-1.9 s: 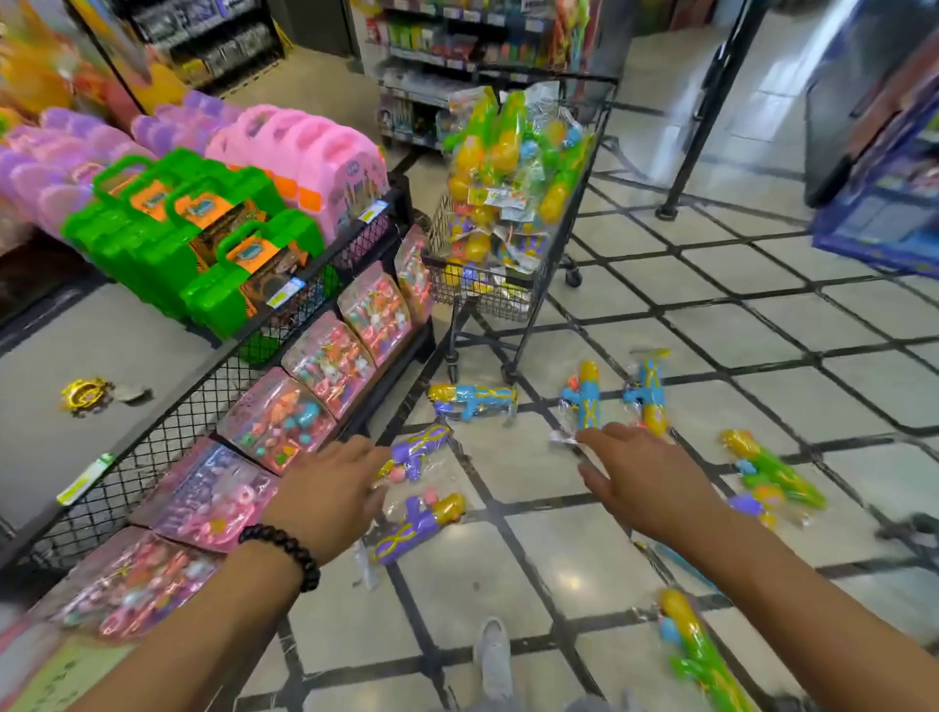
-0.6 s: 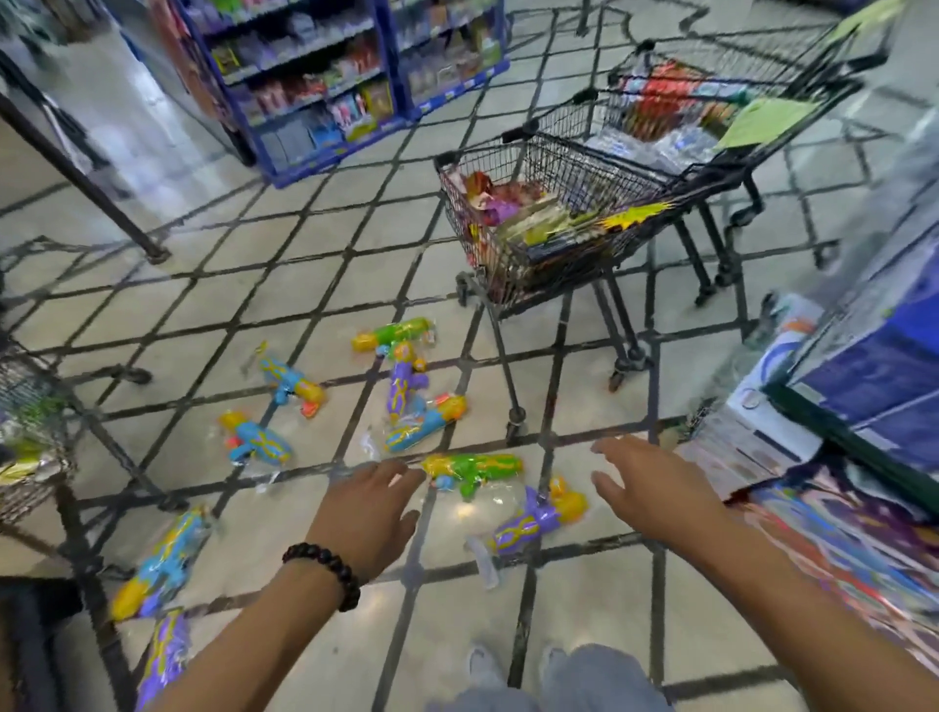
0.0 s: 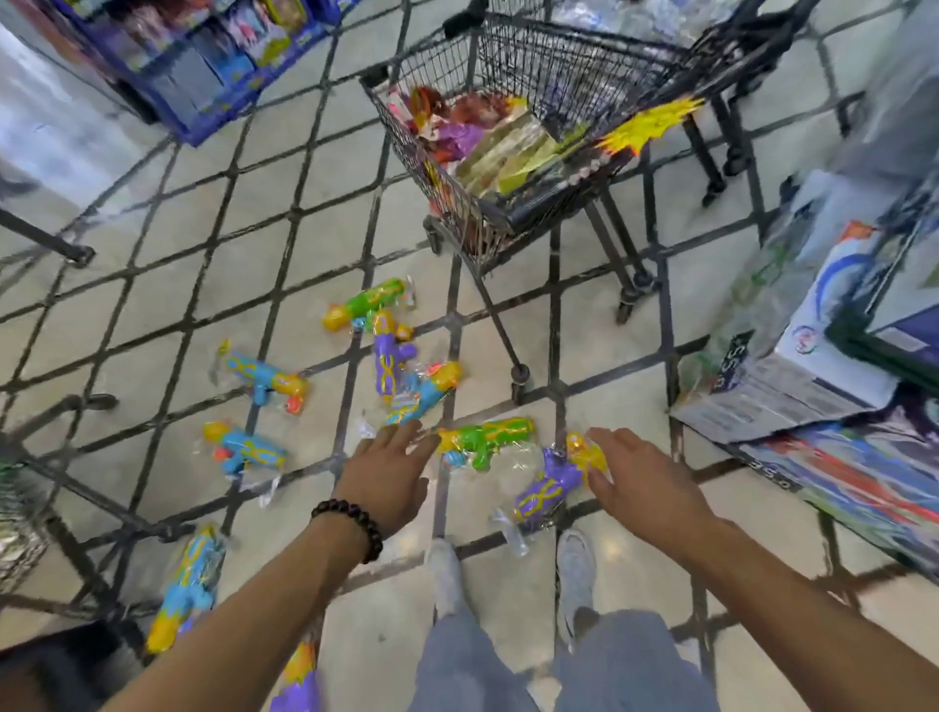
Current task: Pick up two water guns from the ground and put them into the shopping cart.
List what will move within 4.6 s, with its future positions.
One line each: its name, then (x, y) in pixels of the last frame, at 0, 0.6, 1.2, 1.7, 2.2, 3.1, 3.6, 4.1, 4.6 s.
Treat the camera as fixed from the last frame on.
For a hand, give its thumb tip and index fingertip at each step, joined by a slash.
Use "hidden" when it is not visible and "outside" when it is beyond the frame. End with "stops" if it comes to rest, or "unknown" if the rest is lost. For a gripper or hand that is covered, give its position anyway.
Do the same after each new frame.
green and yellow water gun: (484, 437) (484, 437) (484, 437) (492, 429) (500, 451) (420, 382) (223, 335) outside outside
purple water gun with orange fish: (555, 483) (555, 483) (555, 483) (563, 473) (566, 485) (559, 392) (461, 320) (192, 344) outside
left hand: (416, 498)/(428, 448) (434, 472)/(455, 441) (467, 465)/(487, 440) (470, 462)/(484, 429) (497, 478)/(490, 441) (432, 429)/(398, 361) (248, 390)/(142, 312) outside outside
right hand: (593, 469)/(589, 440) (530, 511)/(545, 491) (526, 496)/(553, 482) (526, 490)/(559, 482) (533, 505)/(568, 491) (512, 463)/(562, 405) (406, 410)/(479, 323) (205, 459)/(214, 306) outside

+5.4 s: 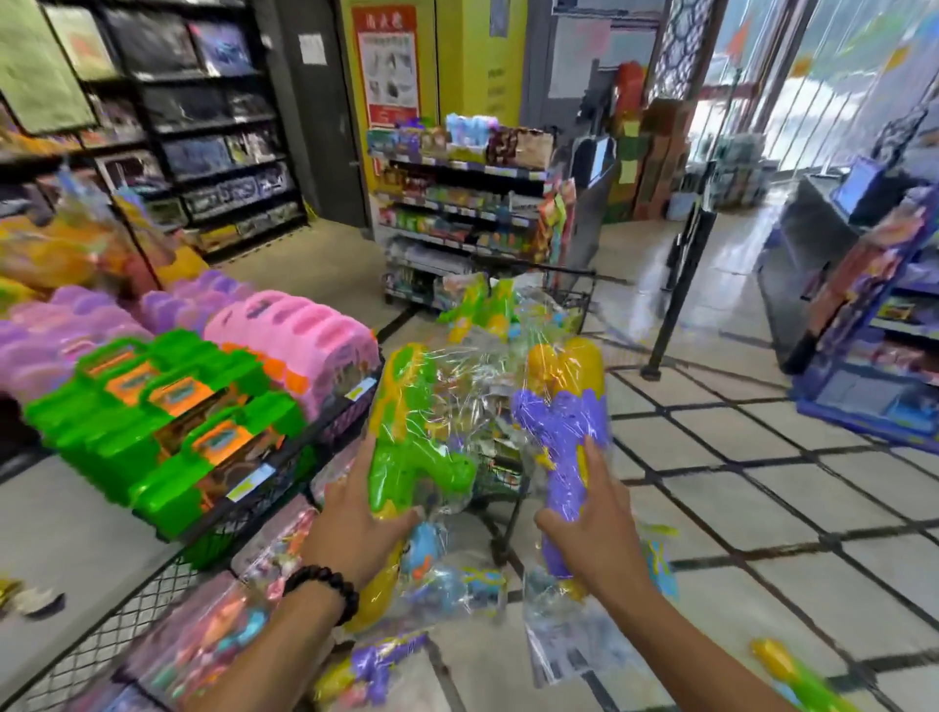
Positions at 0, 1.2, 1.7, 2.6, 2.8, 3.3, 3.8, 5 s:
green and yellow water gun: (399, 470) (455, 401) (449, 419) (485, 423) stops
purple water gun with orange fish: (566, 448) (527, 406) (517, 418) (525, 405) (518, 414) (518, 422) stops
left hand: (426, 511)/(369, 429) (470, 419)/(444, 385) (464, 423)/(436, 410) (500, 409)/(492, 430) (491, 416)/(491, 423) (492, 407)/(477, 424) (487, 369)/(484, 371) (527, 430)/(525, 405)
right hand: (545, 518)/(589, 437) (515, 410)/(533, 399) (503, 411)/(519, 411) (515, 398)/(515, 404) (512, 395)/(510, 415) (517, 403)/(522, 416) (518, 360)/(516, 359) (586, 401)/(574, 375)

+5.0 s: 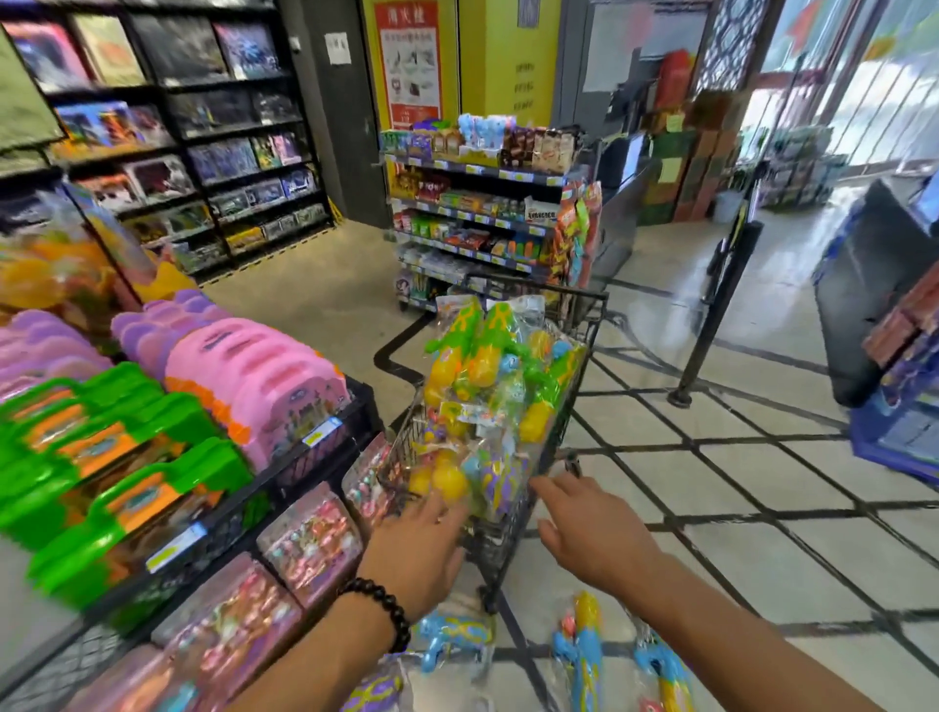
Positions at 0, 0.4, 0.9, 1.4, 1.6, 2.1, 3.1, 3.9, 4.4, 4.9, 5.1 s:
purple water gun with pink fish: (376, 690) (376, 690) (376, 690) (376, 690) (376, 690) (376, 690) (376, 690) (376, 690) (362, 707) outside outside
left hand: (459, 549)/(463, 510) (381, 674)/(390, 607) outside outside outside outside outside outside outside outside outside
right hand: (541, 515)/(532, 472) (530, 645)/(522, 580) outside outside outside outside outside outside outside outside outside

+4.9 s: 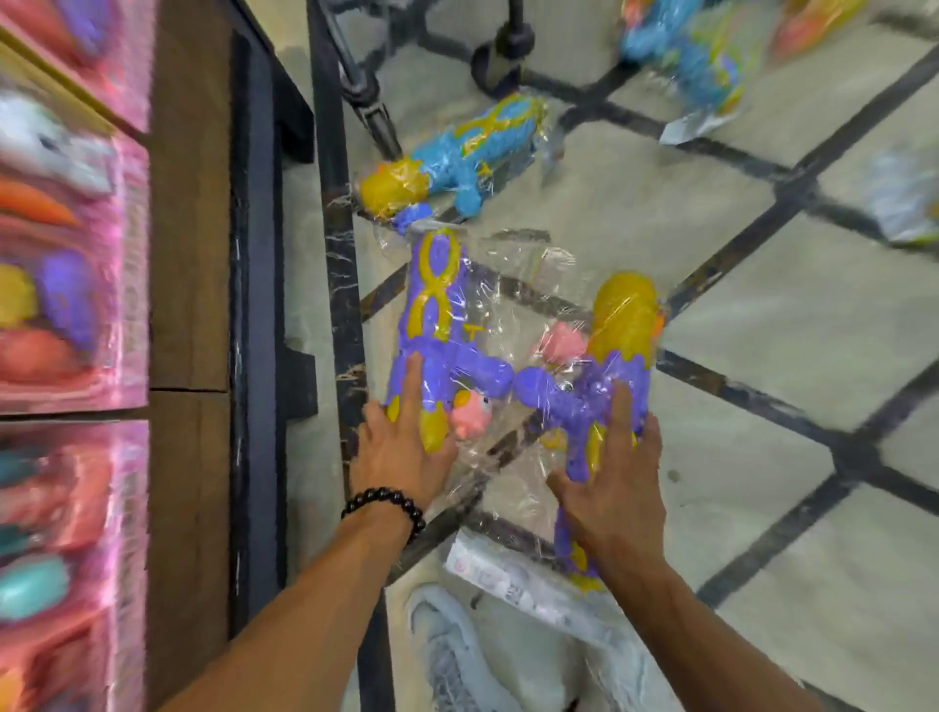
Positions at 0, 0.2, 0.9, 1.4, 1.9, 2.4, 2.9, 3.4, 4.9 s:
purple water gun with pink fish: (428, 352) (443, 296) hidden hidden hidden hidden hidden hidden hidden
purple water gun with pink fish: (607, 411) (744, 368) hidden hidden hidden hidden hidden hidden hidden
left hand: (460, 429)/(409, 356) (493, 423)/(410, 306) unknown
right hand: (559, 473)/(632, 380) (688, 474)/(858, 317) unknown

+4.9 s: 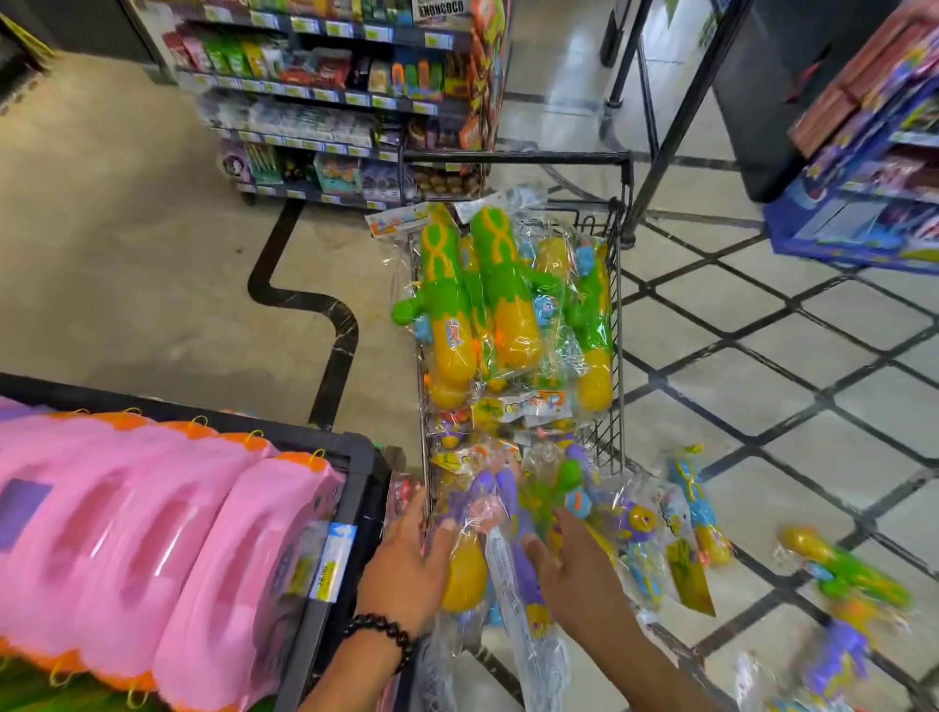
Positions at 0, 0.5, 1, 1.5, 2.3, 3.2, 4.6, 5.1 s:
left hand: (451, 516)/(423, 482) (434, 534)/(436, 492) (445, 579)/(449, 526) (525, 703)/(509, 622) outside outside outside (528, 635)/(524, 590)
right hand: (529, 534)/(553, 503) (542, 554)/(538, 499) (556, 590)/(556, 530) (661, 693)/(649, 606) outside outside outside/(801, 711) (660, 619)/(660, 589)

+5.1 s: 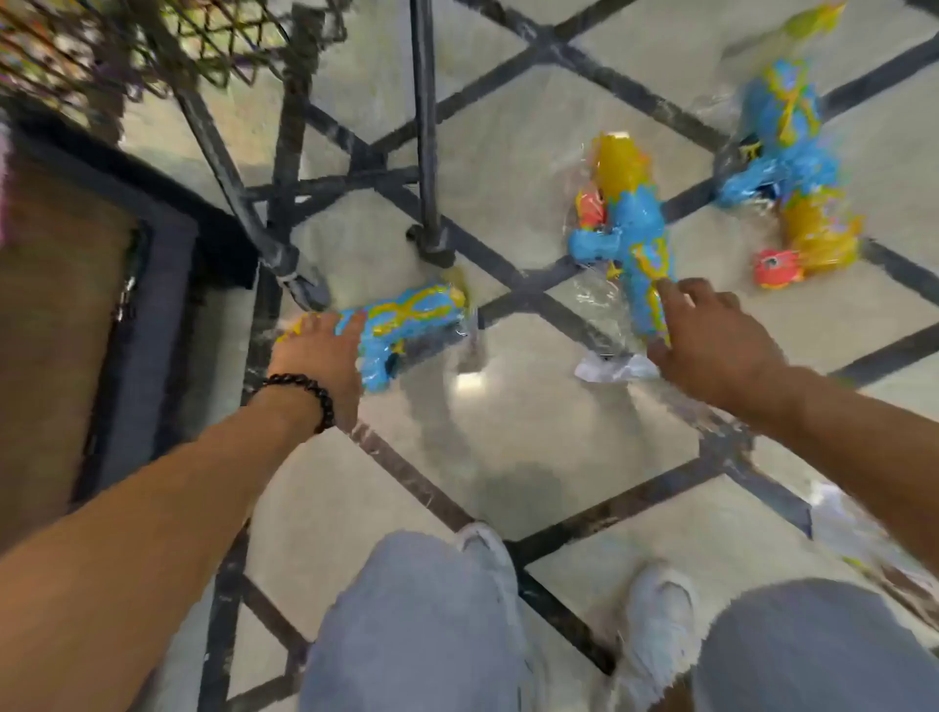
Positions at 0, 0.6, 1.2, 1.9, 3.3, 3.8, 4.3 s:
blue water gun with blue fish: (379, 326) (380, 336) (384, 366) hidden hidden hidden hidden
blue water gun with red fish: (635, 235) (625, 232) (784, 182) hidden hidden hidden hidden
left hand: (362, 387)/(361, 312) (372, 368)/(373, 296) (382, 413)/(362, 305) unknown
right hand: (653, 349)/(663, 290) (608, 319)/(629, 244) (745, 350)/(799, 205) unknown

